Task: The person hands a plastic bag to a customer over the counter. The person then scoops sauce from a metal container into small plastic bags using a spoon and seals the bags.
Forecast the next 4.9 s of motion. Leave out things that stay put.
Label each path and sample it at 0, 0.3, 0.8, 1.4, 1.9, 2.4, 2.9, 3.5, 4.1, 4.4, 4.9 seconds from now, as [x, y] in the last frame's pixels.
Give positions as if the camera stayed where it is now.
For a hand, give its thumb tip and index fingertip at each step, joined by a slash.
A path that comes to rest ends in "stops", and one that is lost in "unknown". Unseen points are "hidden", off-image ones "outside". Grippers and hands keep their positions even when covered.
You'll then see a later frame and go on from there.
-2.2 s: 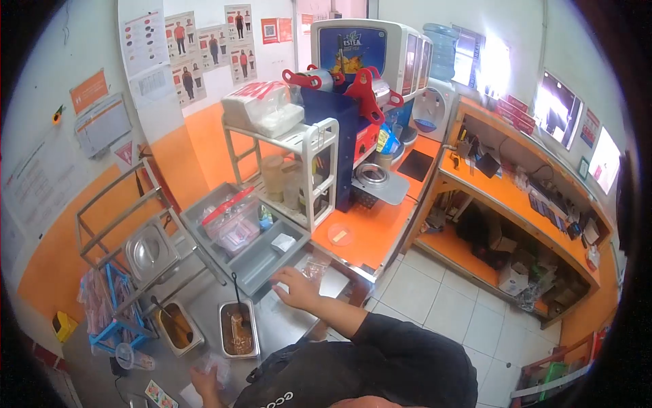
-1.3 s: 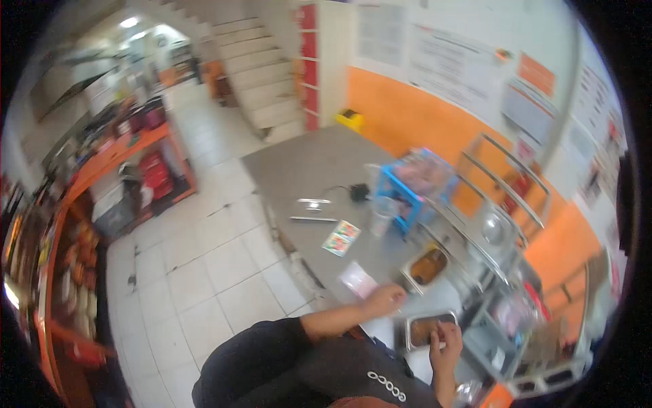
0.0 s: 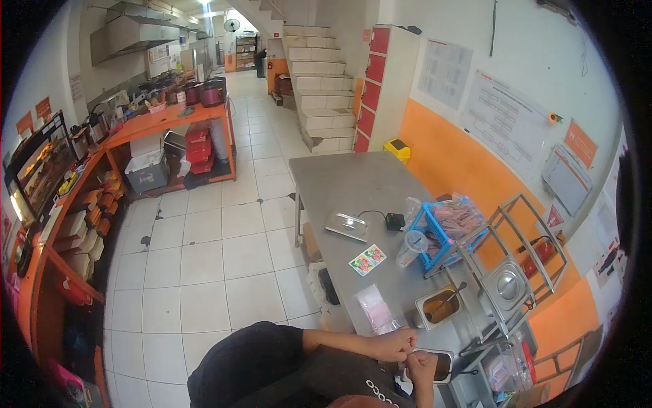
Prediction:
black long-handled spoon: [459, 371] [459, 371] [459, 371] [459, 371] [453, 367] [441, 360] [438, 362] [425, 375] [427, 385] [432, 370] [429, 370]
small clear zip bag: [411, 350] [412, 346] [418, 356] [428, 360] [419, 336] [412, 333] stops
left hand: [403, 356]/[397, 355] [405, 345]/[403, 342] [409, 363]/[424, 350] [423, 364]/[440, 353] [415, 349]/[428, 329] [406, 345]/[418, 324] stops
right hand: [411, 356]/[407, 364] [414, 352]/[416, 359] [421, 357]/[420, 362] [433, 368]/[436, 364] [465, 361]/[465, 361] [453, 363]/[464, 357] [439, 364]/[448, 357] [445, 391]/[448, 390] [446, 401]/[451, 401] [436, 382]/[447, 376] [438, 373]/[444, 367]

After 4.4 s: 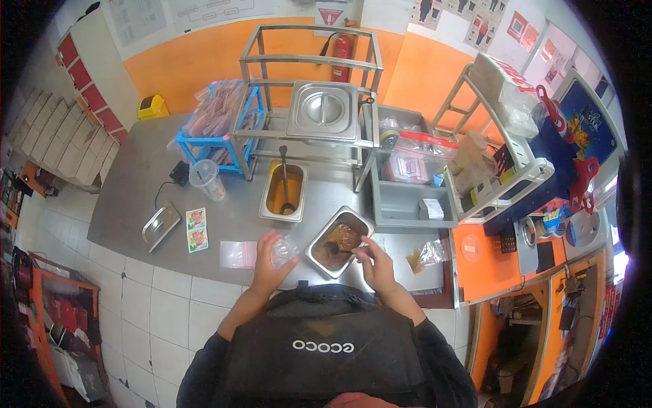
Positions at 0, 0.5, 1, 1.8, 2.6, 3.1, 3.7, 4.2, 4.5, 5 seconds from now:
black long-handled spoon: [343, 250] [340, 260] [333, 258] [357, 246] [368, 246] [390, 236] [380, 253] [368, 261] [360, 273] [382, 249]
small clear zip bag: [284, 249] [283, 249] [282, 249] [283, 250] [302, 246] [333, 235] [340, 230] [338, 227] [337, 230] [337, 233]
right hand: [363, 253]/[363, 238] [351, 252]/[349, 241] [343, 250]/[342, 238] [388, 239]/[391, 233] [401, 241]/[403, 235] [445, 234]/[448, 223] [422, 257]/[434, 243] [405, 269]/[413, 262] [388, 279]/[391, 278] [413, 256]/[418, 245]

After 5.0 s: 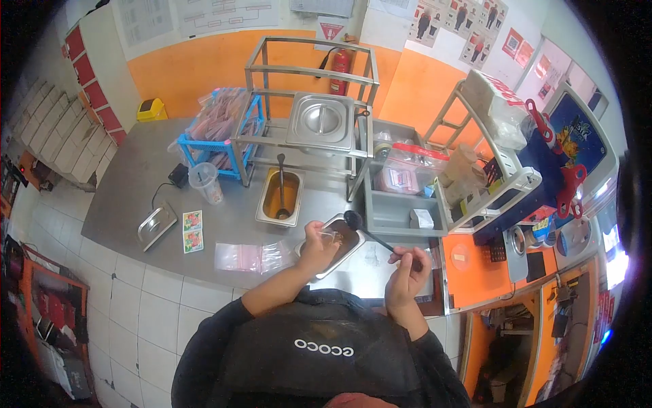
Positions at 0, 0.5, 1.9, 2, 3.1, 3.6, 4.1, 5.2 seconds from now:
black long-handled spoon: [375, 239] [295, 255] [295, 255] [295, 255] [295, 255] [295, 255] [314, 253] [323, 248]
small clear zip bag: [330, 238] [335, 245] [341, 256] [342, 257] [415, 265] stops
small clear zip bag: hidden hidden hidden hidden [276, 250] [274, 254] [274, 257] [307, 269]
left hand: [336, 244]/[320, 225] [334, 244]/[326, 226] [342, 258]/[341, 255] [344, 260]/[342, 256] [277, 251]/[272, 238] [272, 245]/[272, 243] [269, 246]/[267, 241] [307, 277]/[307, 273]
right hand: [404, 256]/[409, 247] [339, 252]/[342, 245] [347, 259]/[349, 257] [348, 261]/[351, 259] [421, 268]/[421, 268] [429, 257]/[433, 254] [325, 260]/[323, 246] [311, 284]/[313, 279]

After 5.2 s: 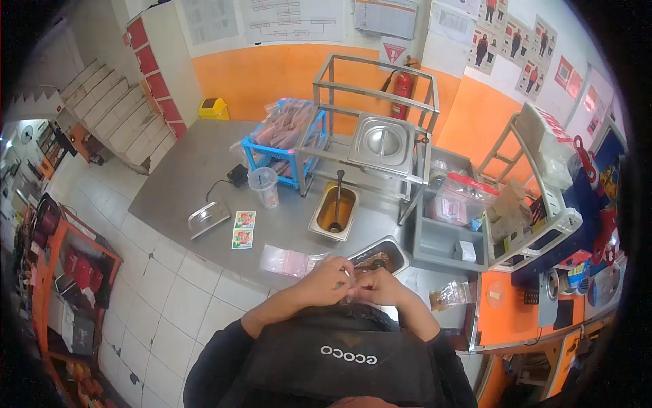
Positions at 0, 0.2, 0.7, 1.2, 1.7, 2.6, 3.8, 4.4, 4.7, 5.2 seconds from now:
black long-handled spoon: [369, 265] hidden hidden hidden hidden [384, 252] [379, 262] [373, 271] [368, 265] [377, 269]
small clear zip bag: [350, 283] [355, 275] [359, 266] [357, 279] [357, 270] [300, 257] stops
left hand: [349, 290]/[350, 286] [350, 288]/[352, 285] [355, 281]/[354, 274] [355, 289]/[357, 264] [356, 277]/[358, 255] [303, 254]/[304, 236] [305, 258]/[308, 243] stops
right hand: [351, 297]/[354, 293] [357, 290]/[360, 290] [359, 276]/[365, 280] [363, 281]/[366, 283] [355, 277]/[355, 271] [392, 252]/[391, 243] [387, 263]/[387, 252] [387, 260]/[388, 252] [382, 263]/[384, 253] [403, 262]/[400, 255]

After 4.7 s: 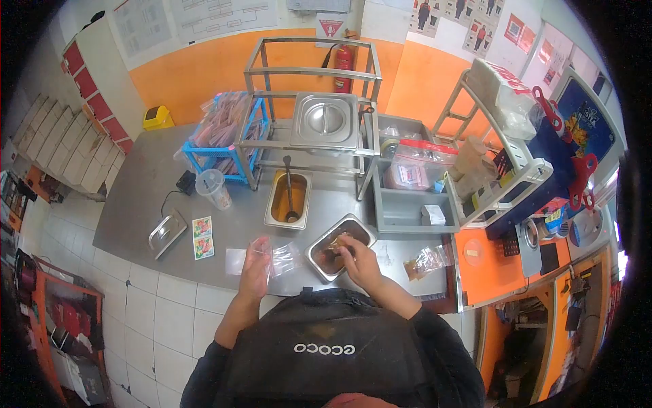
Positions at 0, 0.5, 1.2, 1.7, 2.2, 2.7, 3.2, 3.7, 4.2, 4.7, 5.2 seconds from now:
black long-handled spoon: [331, 251] [342, 252] [361, 250] [373, 252] [389, 228] [388, 231] [381, 238] [359, 252] [368, 253] [365, 250] [331, 271]
small clear zip bag: [261, 257] [261, 256] [271, 251] [281, 251] [318, 248] [337, 244] [337, 236] [336, 238] [337, 238] [330, 238] [344, 247]
left hand: [265, 256]/[265, 238] [267, 257]/[266, 239] [278, 263]/[268, 236] [290, 264]/[280, 234] [329, 256]/[320, 227] [345, 249]/[334, 214] [347, 245]/[338, 217] [345, 244]/[335, 216] [344, 245]/[334, 216] [335, 241]/[321, 219] [335, 244]/[332, 232]
right hand: [345, 246]/[345, 236] [368, 240]/[364, 233] [395, 246]/[390, 242] [400, 249]/[396, 244] [446, 227]/[441, 215] [443, 238]/[443, 217] [423, 256]/[427, 237] [380, 292]/[375, 283] [392, 286]/[392, 276] [381, 256]/[382, 242] [349, 248]/[349, 244]

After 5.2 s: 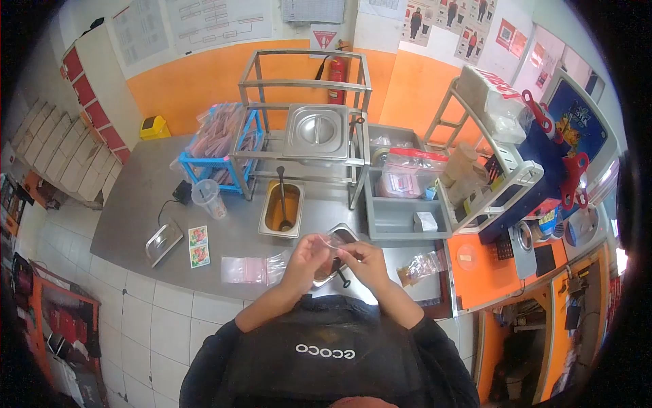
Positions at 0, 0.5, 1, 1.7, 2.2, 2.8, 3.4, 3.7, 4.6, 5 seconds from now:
small clear zip bag: [329, 249] [331, 253] [332, 252] [363, 265] [418, 269] stops
small clear zip bag: hidden hidden hidden hidden [277, 262] [275, 267] [306, 265] [318, 278] [321, 266] [316, 266]
left hand: [326, 251]/[323, 239] [320, 246]/[321, 245] [334, 261]/[328, 244] [278, 243]/[269, 229] [279, 259]/[274, 251] [275, 255]/[274, 251] [310, 268]/[302, 263] [317, 280]/[317, 278] [323, 278]/[317, 257] [318, 274]/[315, 253]
right hand: [340, 254]/[340, 250] [342, 262]/[341, 258] [339, 266]/[338, 263] [377, 270]/[377, 272] [417, 279]/[420, 281] [383, 265]/[384, 259] [315, 275]/[321, 273] [324, 283]/[329, 285] [326, 266]/[331, 266] [323, 271]/[317, 260]

